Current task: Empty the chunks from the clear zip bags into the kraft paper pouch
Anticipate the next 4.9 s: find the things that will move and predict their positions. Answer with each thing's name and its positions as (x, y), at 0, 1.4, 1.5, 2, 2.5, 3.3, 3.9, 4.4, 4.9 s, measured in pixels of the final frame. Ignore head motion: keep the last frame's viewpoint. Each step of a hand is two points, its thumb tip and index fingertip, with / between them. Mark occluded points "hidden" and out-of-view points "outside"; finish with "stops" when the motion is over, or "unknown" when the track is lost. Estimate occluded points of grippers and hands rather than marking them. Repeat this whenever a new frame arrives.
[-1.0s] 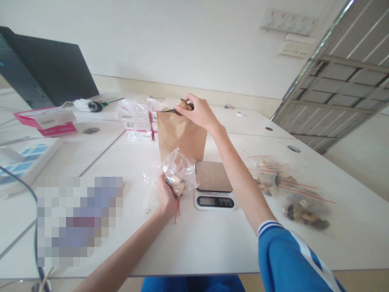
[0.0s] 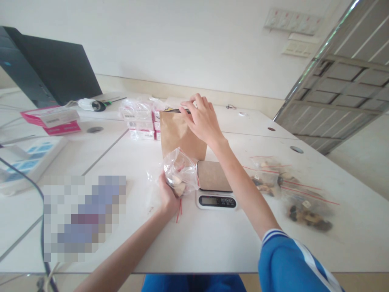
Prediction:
clear zip bag with red seal: (180, 173) (181, 175) (183, 176) (181, 175) (181, 175) (179, 172) (180, 170) (180, 168) (185, 165)
handful of dried brown chunks: (178, 186) (184, 189) (185, 190) (184, 188) (179, 184) (188, 159) (191, 100) (197, 95) (195, 98)
left hand: (168, 170)/(178, 164) (170, 169)/(182, 169) (171, 168)/(180, 168) (169, 170)/(179, 167) (171, 167)/(180, 163) (169, 168)/(175, 162) (168, 170)/(174, 166) (166, 169)/(172, 166) (165, 160)/(175, 157)
right hand: (182, 106)/(182, 111) (180, 184)/(185, 189) (179, 188)/(184, 188) (178, 184)/(185, 188) (179, 190)/(176, 188) (186, 161)/(186, 155) (190, 105)/(187, 97) (192, 100)/(191, 92) (190, 104)/(190, 94)

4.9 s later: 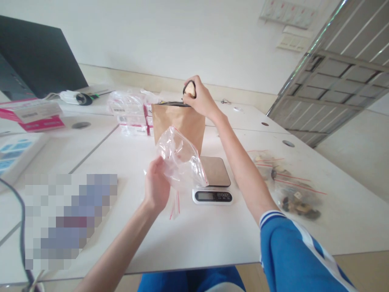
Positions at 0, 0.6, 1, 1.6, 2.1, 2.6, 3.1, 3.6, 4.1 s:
clear zip bag with red seal: (180, 161) (163, 186) (161, 187) (161, 188) (156, 194) stops
clear zip bag with red seal: (263, 178) (263, 178) (263, 178) (263, 178) (253, 177) (252, 169) (199, 192) (195, 185) (194, 171)
left hand: (159, 157)/(169, 152) (150, 174)/(161, 161) (170, 189)/(169, 181) (170, 186)/(169, 186) (178, 187)/(181, 186) (219, 202)/(222, 200) (193, 179)/(193, 182) (185, 170)/(183, 185) (167, 174)/(159, 194)
right hand: (185, 96)/(184, 86) (188, 92)/(186, 79) (187, 89)/(189, 77) (183, 104)/(178, 106) (243, 163)/(241, 163) (243, 163)/(239, 166) (194, 186)/(179, 180) (188, 180)/(175, 173) (210, 159)/(210, 146)

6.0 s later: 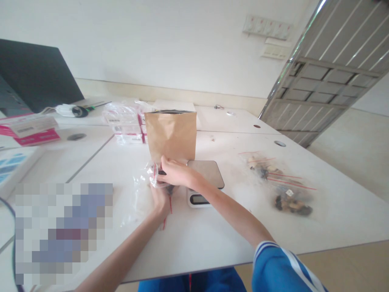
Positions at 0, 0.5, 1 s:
handful of dried brown chunks: (162, 171) (167, 168) (173, 170)
right hand: (158, 175)/(161, 170) (164, 177)/(160, 168) (171, 185)/(163, 172)

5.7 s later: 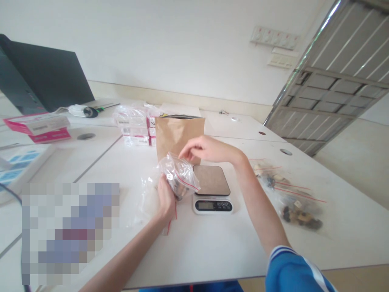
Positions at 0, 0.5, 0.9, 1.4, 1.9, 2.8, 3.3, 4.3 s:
clear zip bag with red seal: hidden (180, 178) (186, 173) (194, 165) (191, 161) (179, 162) (166, 179) (168, 192)
handful of dried brown chunks: hidden (180, 193) (189, 183) (199, 171) (200, 172) (189, 169) (198, 155) (191, 109)
right hand: (192, 150)/(181, 158) (185, 196)/(177, 189) unknown

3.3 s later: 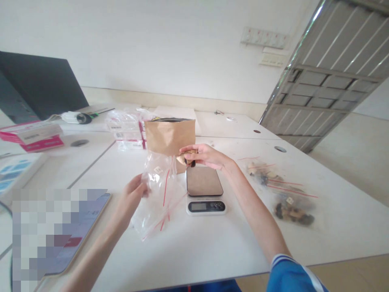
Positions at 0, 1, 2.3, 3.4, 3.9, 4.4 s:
kraft paper pouch: (171, 145) (171, 145) (171, 145) (245, 138) (155, 139) (157, 141)
clear zip bag with red seal: (159, 182) (162, 195) (161, 200) stops
handful of dried brown chunks: (188, 157) (179, 112) hidden hidden hidden hidden
left hand: (149, 183)/(151, 176) (166, 187)/(166, 180) (147, 161)/(147, 152) (160, 140)/(164, 138) (149, 146)/(140, 140) (151, 147)/(143, 143)
right hand: (184, 158)/(179, 153) (178, 119)/(172, 111) (166, 133)/(170, 134) (244, 115)/(244, 124) (185, 118)/(180, 117) unknown

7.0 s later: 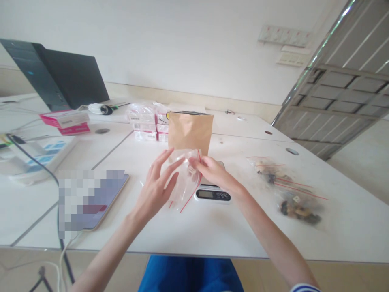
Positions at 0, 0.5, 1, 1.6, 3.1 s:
clear zip bag with red seal: (184, 178) (185, 193) (215, 221) (194, 210) (164, 184)
left hand: (177, 175)/(181, 158) (174, 194)/(174, 191) (152, 180)/(154, 173) (156, 191)/(159, 189) (156, 169)/(150, 159)
right hand: (186, 158)/(187, 169) (202, 169)/(196, 176) (239, 196)/(229, 200) (208, 178)/(200, 188) (171, 174)/(175, 174)

